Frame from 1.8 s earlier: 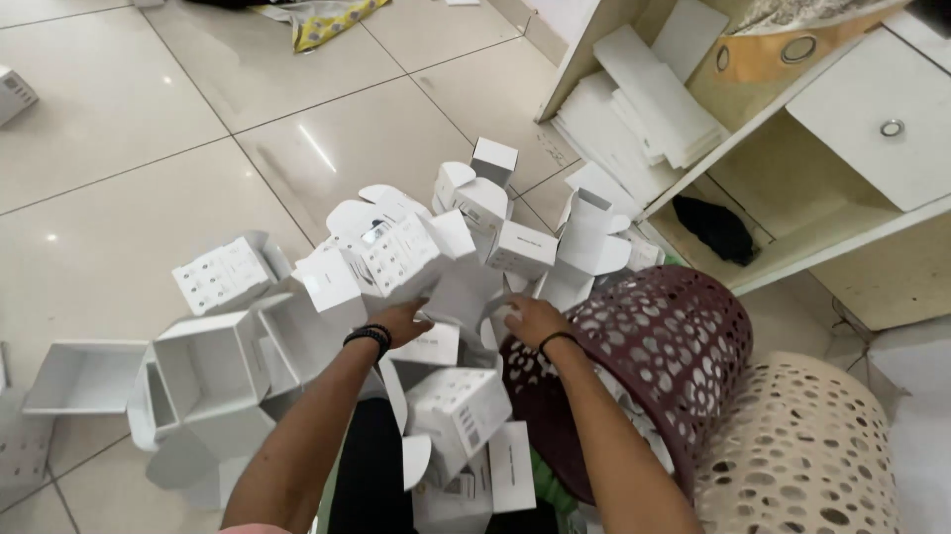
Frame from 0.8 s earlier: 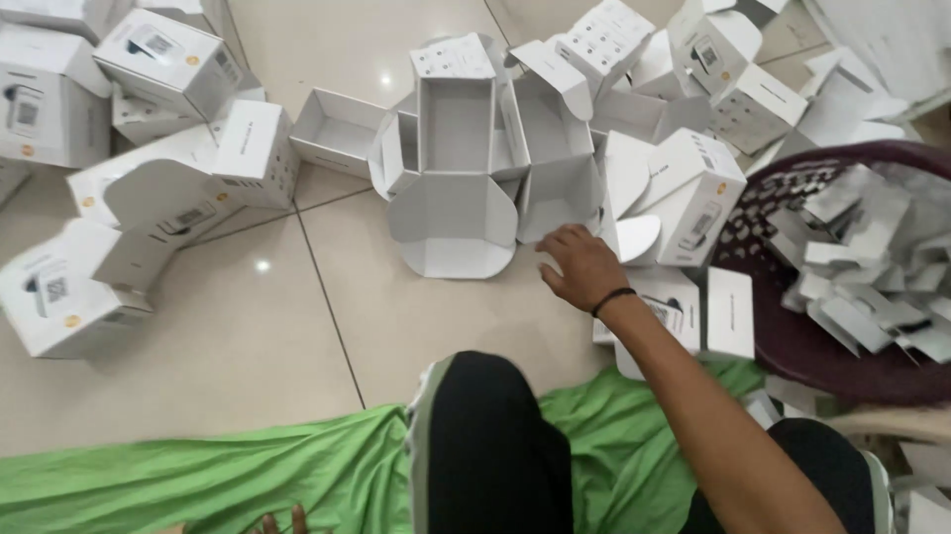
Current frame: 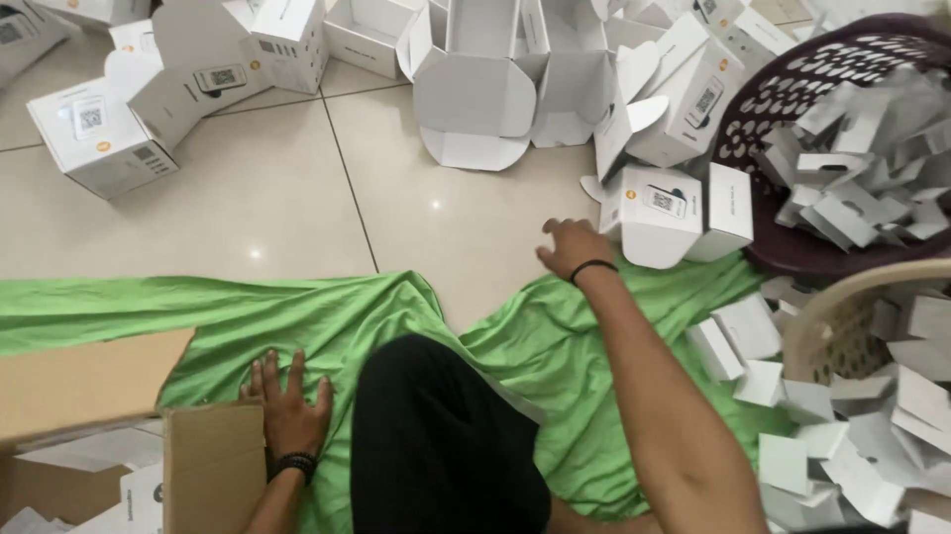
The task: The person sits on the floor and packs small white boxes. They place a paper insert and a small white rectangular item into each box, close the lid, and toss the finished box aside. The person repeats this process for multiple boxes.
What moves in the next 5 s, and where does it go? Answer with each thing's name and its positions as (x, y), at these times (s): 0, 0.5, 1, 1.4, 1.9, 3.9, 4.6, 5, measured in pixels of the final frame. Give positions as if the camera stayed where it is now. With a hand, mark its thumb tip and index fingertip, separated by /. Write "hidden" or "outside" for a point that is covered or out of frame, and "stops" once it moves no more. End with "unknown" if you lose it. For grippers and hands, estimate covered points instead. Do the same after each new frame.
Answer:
open white box: (366, 33) (366, 33) (413, 19) (459, 64) (541, 233) (608, 228) (575, 235) (575, 235)
open white box with wide lid: (480, 33) (480, 33) (550, 4) (616, 49) (724, 86) outside (637, 92) (637, 92)
open white box: (572, 30) (572, 30) (572, 30) (704, 31) (806, 22) (751, 327) (756, 323) (706, 283)
open white box: (422, 33) (422, 33) (422, 33) (539, 80) (610, 171) (709, 27) hidden hidden
left hand: (327, 378)/(302, 348) (275, 322)/(282, 321) (444, 61)/(431, 33) (495, 103)/(493, 89) (622, 247)/(604, 218) (589, 277)/(580, 254) (555, 288)/(545, 271) (630, 329)/(619, 305)
right hand: (544, 247)/(552, 227) (555, 180)/(560, 155) (541, 75)/(543, 57) (609, 106)/(619, 96) (733, 151)/(744, 139) outside (793, 322)/(855, 311) (731, 313)/(770, 296)

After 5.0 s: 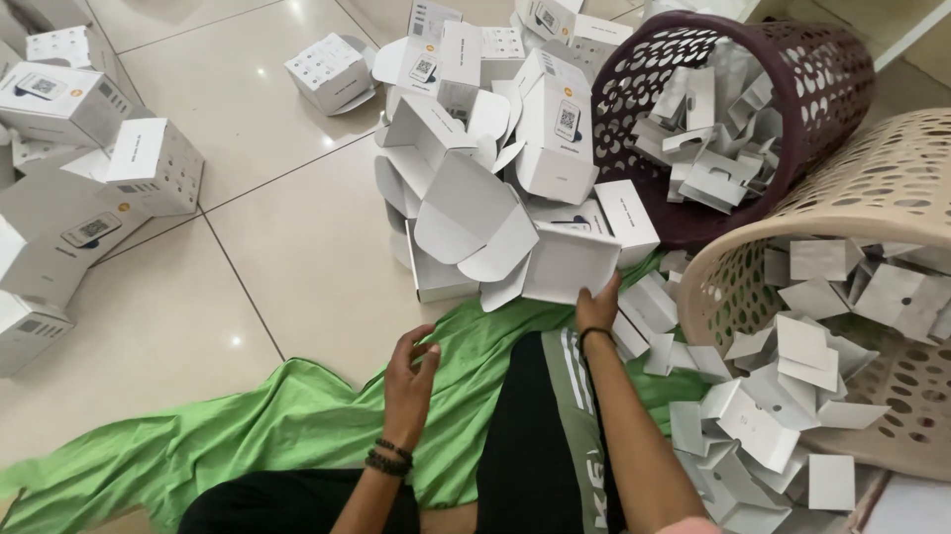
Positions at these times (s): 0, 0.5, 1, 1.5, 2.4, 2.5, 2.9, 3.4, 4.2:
white printed product box: (330, 74) (330, 74) (330, 74) (334, 62) (369, 343) (366, 353) (350, 382) (355, 354) (326, 407)
open white box: (571, 267) (589, 283) (582, 288) stops
left hand: (436, 349)/(431, 329) (412, 529)/(447, 419) (281, 156)/(280, 154) (300, 181)/(284, 170) (347, 376)/(326, 362) (349, 391)/(326, 373) (282, 407)/(302, 380) (345, 388)/(306, 363) outside/(311, 512)
right hand: (587, 291)/(615, 266) (540, 272)/(578, 234) (365, 150)/(354, 135) (358, 119)/(352, 106) (410, 366)/(414, 361) (401, 347)/(407, 338) (385, 380)/(365, 343) (395, 371)/(383, 330) (317, 427)/(294, 400)

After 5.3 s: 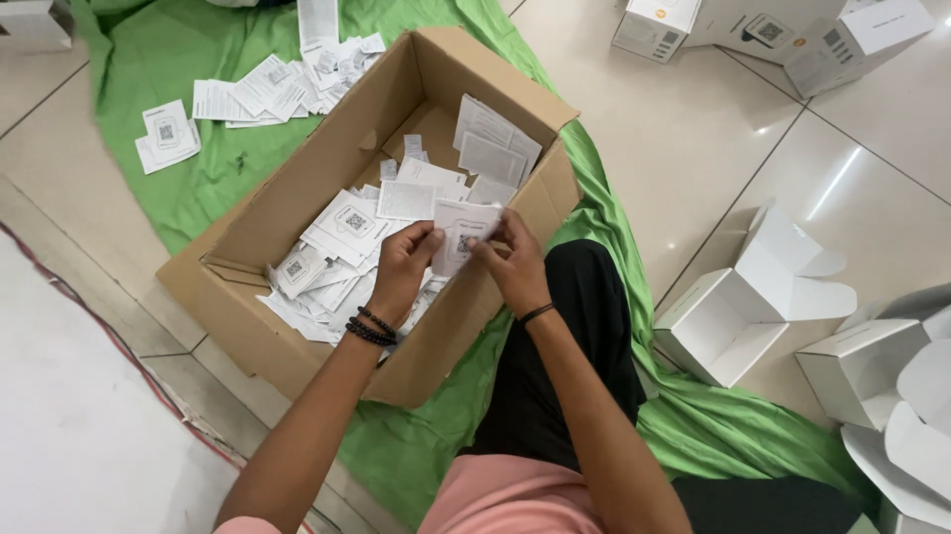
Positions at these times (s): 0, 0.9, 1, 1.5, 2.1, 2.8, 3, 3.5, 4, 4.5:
paper leaflet with QR code: (465, 237) (503, 269) (512, 268) (521, 269) (541, 277) (541, 274) (539, 273) (522, 243) (577, 205) (637, 251)
paper leaflet with round black logo: hidden hidden hidden hidden hidden (405, 184) (417, 183) (459, 214) (552, 241) (610, 285)
left hand: (432, 230)/(444, 226) (373, 248)/(376, 225) (367, 223)/(366, 217) (356, 201)/(352, 189) (427, 207)/(400, 177) (414, 210)/(383, 176) (417, 213)/(392, 184) (475, 242)/(455, 208) (435, 229)/(434, 214) (428, 225)/(423, 212)
right hand: (474, 242)/(483, 218) (515, 272)/(515, 260) (523, 271)/(523, 259) (534, 273)/(533, 260) (555, 280)/(554, 266) (555, 278)/(553, 265) (554, 276)/(550, 263) (534, 253)/(530, 238) (565, 244)/(564, 228) (626, 289)/(624, 274)

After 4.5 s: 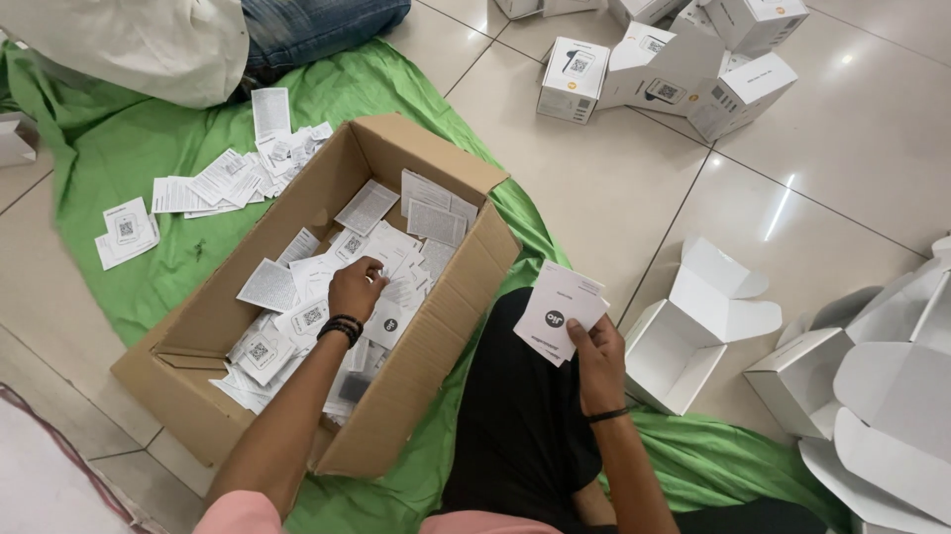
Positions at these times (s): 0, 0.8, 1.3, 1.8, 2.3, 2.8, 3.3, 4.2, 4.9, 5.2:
paper leaflet with QR code: (576, 285) (604, 302) (667, 344) (702, 361) (702, 361) (702, 361) hidden hidden hidden hidden
paper leaflet with round black logo: (557, 319) (587, 339) (649, 355) (686, 373) (686, 373) (686, 373) hidden hidden hidden hidden
folded white cardboard insert: hidden hidden hidden hidden outside outside (781, 415) (649, 342) (648, 341) (677, 348)
left hand: (386, 281)/(379, 269) (571, 326)/(572, 317) (651, 376)/(662, 357) outside outside outside (775, 418)/(780, 385) (651, 358)/(656, 326) (636, 362)/(631, 344) (675, 396)/(675, 376)
right hand: (572, 321)/(569, 307) (605, 341)/(599, 322) (657, 357)/(682, 351) outside outside outside (827, 469)/(828, 437) (649, 367)/(670, 357) (679, 344)/(673, 321) (721, 375)/(730, 352)

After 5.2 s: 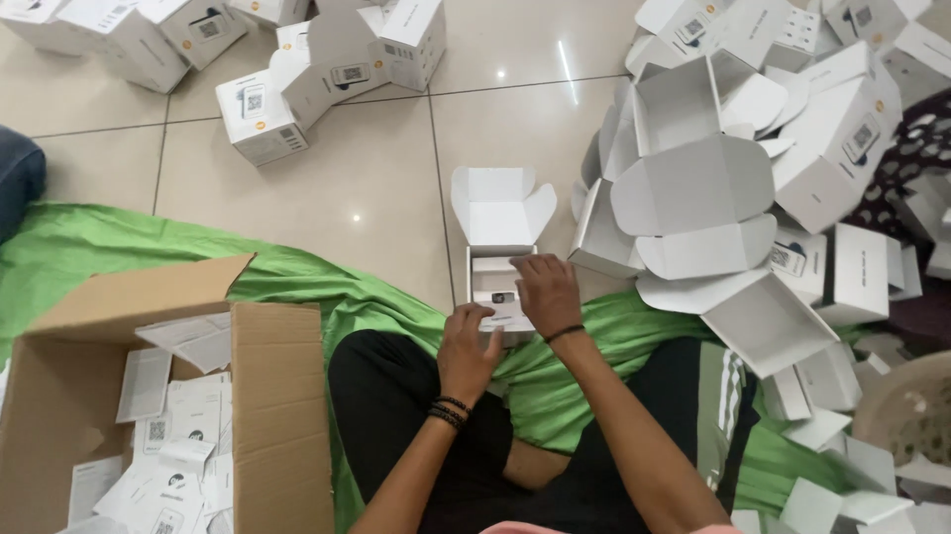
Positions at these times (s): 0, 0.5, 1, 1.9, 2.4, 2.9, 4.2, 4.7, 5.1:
white cardboard insert with hole: hidden (851, 518) (917, 512) (499, 320) (504, 276) (509, 286) (501, 283) (499, 272) (501, 272)
left hand: (503, 331)/(492, 315) outside/(835, 516) (795, 505)/(813, 468) (481, 301)/(457, 254) (484, 282)/(465, 241) (487, 296)/(472, 250) (489, 310)/(495, 268) (488, 296)/(486, 266) (488, 298)/(484, 265)
right hand: (525, 284)/(515, 263) (830, 514)/(849, 508) (918, 524)/(911, 505) (541, 297)/(546, 279) (526, 290)/(537, 249) (534, 303)/(545, 260) (525, 331)/(539, 281) (481, 333)/(500, 326) (483, 345)/(494, 309)

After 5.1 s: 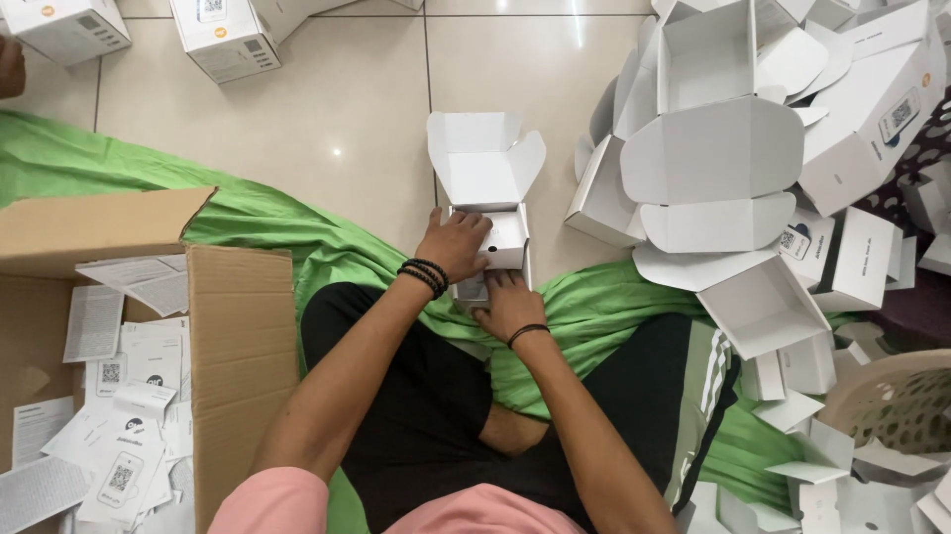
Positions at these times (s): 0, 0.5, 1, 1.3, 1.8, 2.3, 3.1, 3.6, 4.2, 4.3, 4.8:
white printed product box: (489, 249) (490, 240) (486, 234) (489, 228) (491, 242) (502, 238) (504, 231) (492, 228) (506, 187) stops
left hand: (485, 262)/(484, 226) (475, 224)/(461, 194) (405, 140)/(441, 148) (410, 176)/(452, 178) (461, 268)/(463, 239) (453, 217)/(457, 212) (457, 218)/(455, 211) (469, 236)/(447, 211) (450, 272)/(439, 235) (453, 275)/(444, 242) (448, 271)/(443, 246)
right hand: (476, 312)/(489, 275) (525, 226)/(529, 216) (579, 142)/(536, 153) (596, 189)/(538, 183) (507, 282)/(513, 252) (559, 236)/(558, 211) (554, 217)/(553, 199) (521, 237)/(540, 210) (502, 285)/(483, 252) (498, 281)/(471, 262) (480, 225)/(471, 190)

